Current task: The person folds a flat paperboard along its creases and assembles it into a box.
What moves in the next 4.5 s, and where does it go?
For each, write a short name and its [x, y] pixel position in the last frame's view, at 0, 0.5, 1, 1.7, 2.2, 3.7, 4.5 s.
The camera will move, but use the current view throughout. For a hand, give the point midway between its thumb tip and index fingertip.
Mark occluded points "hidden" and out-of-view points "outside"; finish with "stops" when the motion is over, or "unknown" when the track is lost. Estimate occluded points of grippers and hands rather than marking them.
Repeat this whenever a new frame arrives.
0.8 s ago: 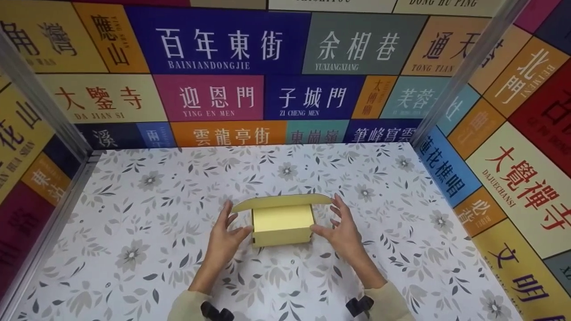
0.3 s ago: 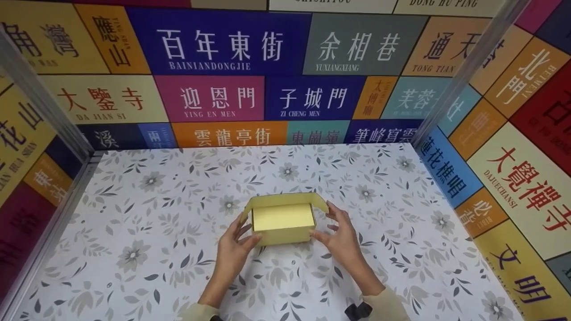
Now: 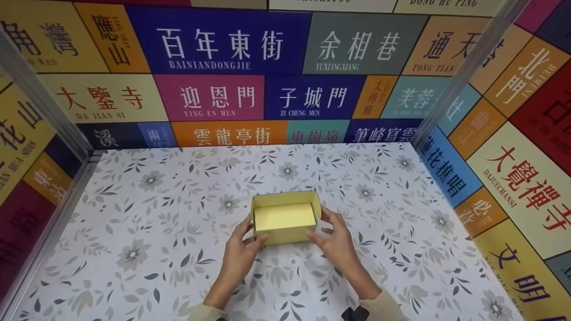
left hand: [265, 220] [267, 222] [260, 223] [264, 208] [266, 214] stops
right hand: [319, 215] [317, 217] [321, 213] [320, 195] [319, 205] [321, 213] [314, 211]

